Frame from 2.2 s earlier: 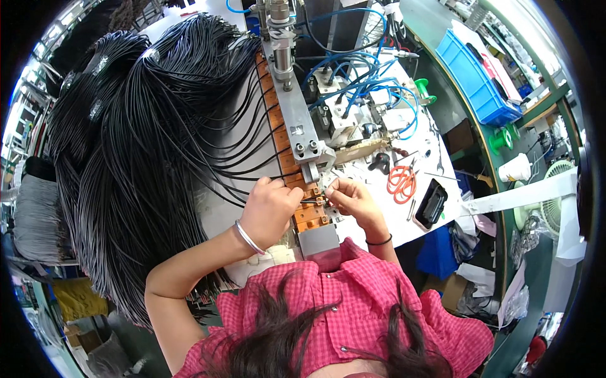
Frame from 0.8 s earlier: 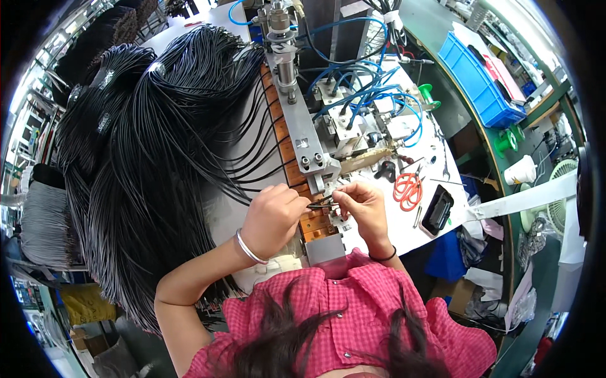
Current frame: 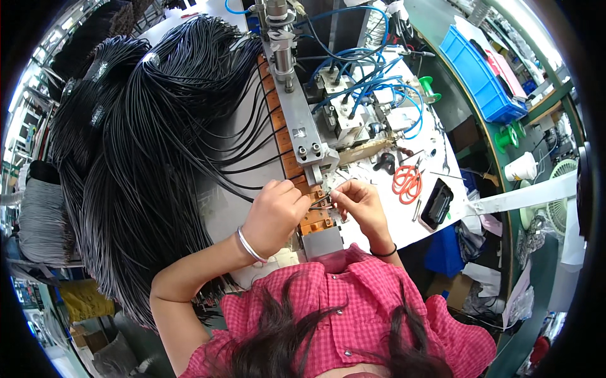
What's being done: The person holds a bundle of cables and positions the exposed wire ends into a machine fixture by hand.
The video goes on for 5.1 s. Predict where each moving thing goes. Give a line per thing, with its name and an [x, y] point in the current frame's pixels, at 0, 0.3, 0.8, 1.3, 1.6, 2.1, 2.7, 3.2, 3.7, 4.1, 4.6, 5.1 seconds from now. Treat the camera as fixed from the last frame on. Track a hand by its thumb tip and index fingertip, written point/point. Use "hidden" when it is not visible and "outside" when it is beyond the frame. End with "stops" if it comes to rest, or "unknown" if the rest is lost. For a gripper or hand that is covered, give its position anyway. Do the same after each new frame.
small bunch of black cables: [223, 183] [223, 184] [224, 179] [222, 174] [221, 174] [223, 175] [251, 185] stops
thick bundle of black cables: hidden hidden hidden hidden hidden hidden hidden [195, 185] [194, 192] [193, 188] [198, 190] [206, 192]
left hand: [298, 213]/[304, 209] [293, 210]/[298, 206] [307, 209]/[303, 202] [298, 205]/[297, 199] [297, 206]/[296, 202] [296, 206]/[299, 203] [214, 221]/[216, 218] [193, 180]/[192, 174] [212, 258]/[229, 253] [190, 174]/[199, 166] [208, 235]/[222, 231] [203, 186]/[202, 179]
right hand: [332, 193]/[333, 197] [332, 193]/[334, 200] [332, 197]/[330, 191] [333, 193]/[332, 191] [332, 198]/[330, 199] [332, 192]/[334, 198] [349, 190]/[348, 189] [350, 199]/[349, 202] [350, 201]/[349, 204] [350, 201]/[348, 205] [353, 202]/[351, 206] [347, 204]/[346, 208]

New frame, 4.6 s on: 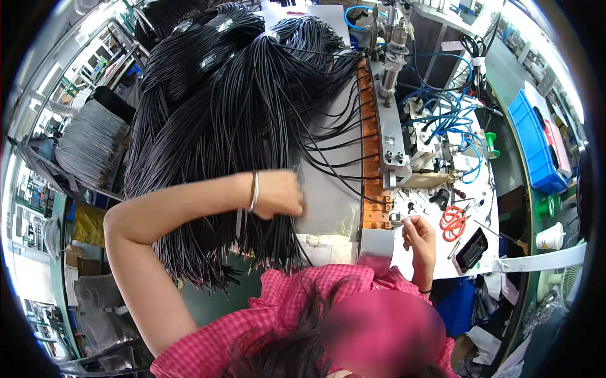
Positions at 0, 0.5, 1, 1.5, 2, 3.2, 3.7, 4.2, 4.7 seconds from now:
thick bundle of black cables: [279, 161] [282, 167] [285, 165] [314, 142] [309, 141] [307, 145] stops
left hand: [272, 203]/[286, 205] [281, 161]/[283, 155] [289, 165]/[292, 163] [371, 200]/[384, 190] [367, 203]/[379, 192] [364, 209]/[371, 204] [353, 213]/[363, 208] [359, 212]/[363, 209] [363, 208]/[366, 205]
right hand: [407, 220]/[404, 224] [402, 220]/[399, 223] [411, 222]/[408, 225] [404, 203]/[403, 198] [395, 203]/[395, 197] [395, 205]/[394, 209] [392, 207]/[392, 214] [391, 210]/[393, 215] [395, 208]/[394, 204]

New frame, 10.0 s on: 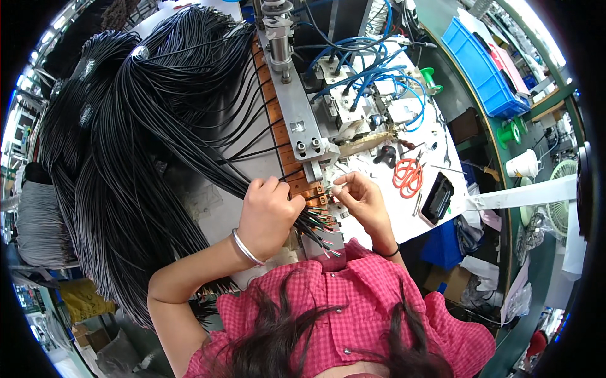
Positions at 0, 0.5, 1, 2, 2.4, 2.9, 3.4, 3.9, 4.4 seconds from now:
right hand: [333, 191]/[333, 190] [332, 197]/[331, 192] [329, 204]/[330, 202] [331, 190]/[331, 186] [332, 191]/[332, 189] [332, 198]/[332, 199] [331, 190]/[331, 192] [331, 193]/[331, 191] [332, 200]/[331, 200]

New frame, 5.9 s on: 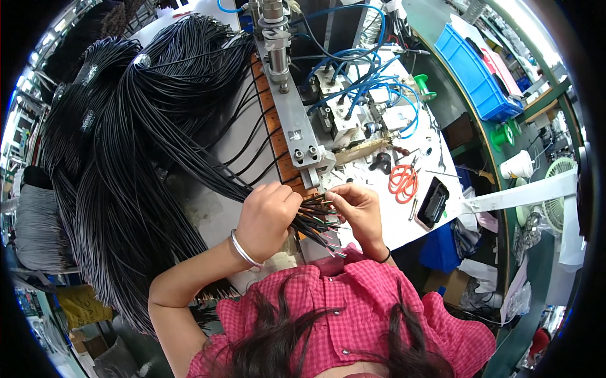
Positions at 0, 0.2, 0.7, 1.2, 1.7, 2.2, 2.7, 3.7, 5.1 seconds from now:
left hand: [290, 214]/[292, 211] [290, 214]/[292, 211] [290, 218]/[300, 211] [293, 215]/[304, 209] [281, 210]/[292, 198] [288, 214]/[299, 202] [291, 217]/[300, 203] [293, 217]/[296, 211] [302, 221]/[303, 210]

